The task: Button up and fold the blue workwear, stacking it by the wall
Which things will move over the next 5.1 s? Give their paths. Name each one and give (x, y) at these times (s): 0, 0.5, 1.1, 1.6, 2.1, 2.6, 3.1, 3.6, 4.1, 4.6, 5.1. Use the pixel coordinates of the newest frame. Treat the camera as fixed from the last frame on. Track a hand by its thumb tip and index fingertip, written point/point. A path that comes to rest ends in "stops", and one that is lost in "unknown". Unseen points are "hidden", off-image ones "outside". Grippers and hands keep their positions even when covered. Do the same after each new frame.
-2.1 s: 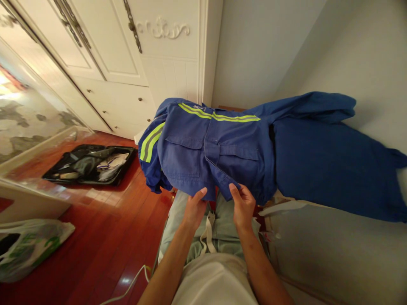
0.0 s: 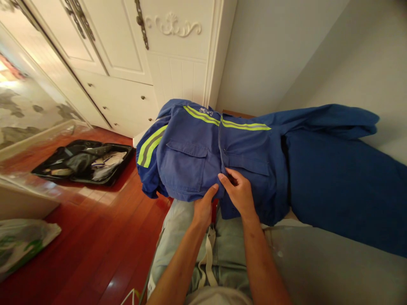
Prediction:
left hand: (217, 185)/(210, 176) (215, 191)/(208, 181) (221, 199)/(223, 189) (213, 171)/(216, 165) (217, 172)/(220, 169) (217, 172)/(221, 169) (219, 172)/(222, 168) (216, 172)/(220, 169) (212, 172)/(217, 173) (218, 174)/(217, 172) (212, 172)/(215, 172)
right hand: (220, 174)/(220, 169) (224, 172)/(219, 173) (227, 176)/(227, 165) (230, 177)/(227, 166) (226, 176)/(225, 173) (234, 172)/(230, 169) (230, 173)/(230, 163) (229, 174)/(226, 165) (221, 174)/(219, 161) stops

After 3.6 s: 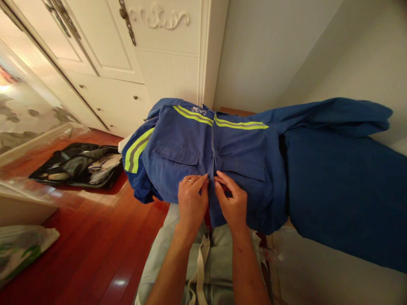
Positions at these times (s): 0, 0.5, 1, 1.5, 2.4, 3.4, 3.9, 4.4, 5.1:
blue work jacket with reflective stripes: (212, 155) (208, 154) (205, 154) (205, 154) (205, 155) (205, 156) (204, 157) (203, 157) (211, 156)
left hand: (205, 180)/(210, 175) (200, 179)/(206, 180) (206, 182)/(207, 179) (201, 180)/(204, 179) (200, 180)/(204, 179) (204, 184)/(206, 176) (204, 182)/(204, 178) (206, 186)/(208, 179) (197, 169)/(198, 163)
right hand: (218, 183)/(215, 171) (210, 183)/(207, 168) (208, 180)/(204, 169) (209, 181)/(204, 169) (214, 176)/(207, 168) (214, 177)/(209, 174) (211, 185)/(206, 179) (214, 177)/(211, 167) (219, 160)/(214, 152)

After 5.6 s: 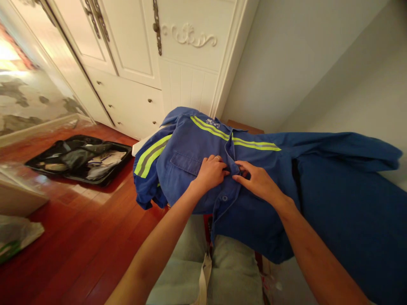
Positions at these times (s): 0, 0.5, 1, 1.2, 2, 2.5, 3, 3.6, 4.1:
right hand: (236, 177)/(233, 163) (237, 172)/(228, 165) (235, 167)/(228, 168) (233, 170)/(231, 170) (230, 171)/(227, 168) stops

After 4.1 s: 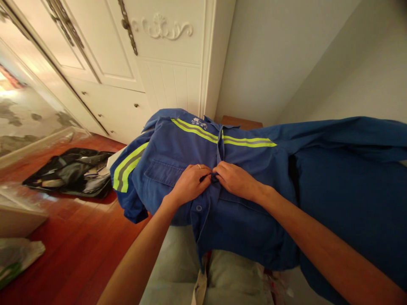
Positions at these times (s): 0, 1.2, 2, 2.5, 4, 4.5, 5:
left hand: (210, 176)/(214, 180) (213, 175)/(212, 178) (210, 157)/(210, 155) (210, 158)/(216, 155) (213, 150)/(214, 153) (215, 149)/(215, 152) (223, 157)/(217, 152)
right hand: (217, 176)/(213, 175) (215, 172)/(218, 158) (218, 168)/(223, 171) (219, 163)/(213, 151) (216, 153)/(216, 153) stops

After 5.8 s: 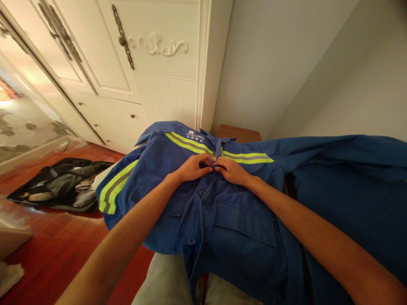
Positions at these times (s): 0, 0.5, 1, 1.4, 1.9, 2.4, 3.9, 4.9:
left hand: (212, 170)/(214, 163) (211, 170)/(213, 162) (211, 170)/(213, 163) (210, 169)/(214, 160) (211, 171)/(214, 163) (213, 171)/(213, 161) (212, 166)/(212, 171) (208, 150)/(211, 148)
right hand: (214, 168)/(210, 168) (215, 171)/(210, 169) (214, 170)/(212, 170) (215, 169)/(212, 157) (215, 168)/(212, 159) (219, 163)/(217, 151) (225, 160)/(230, 164) (228, 159)/(230, 158)

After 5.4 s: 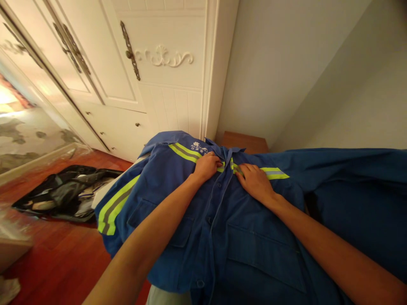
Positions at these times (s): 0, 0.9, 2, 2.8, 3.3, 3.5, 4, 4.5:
right hand: (238, 172)/(238, 167) (227, 164)/(231, 156) (227, 165)/(227, 153) (226, 164)/(223, 155) (224, 165)/(222, 151) (223, 167)/(222, 149) (224, 165)/(221, 152) (224, 162)/(220, 156)

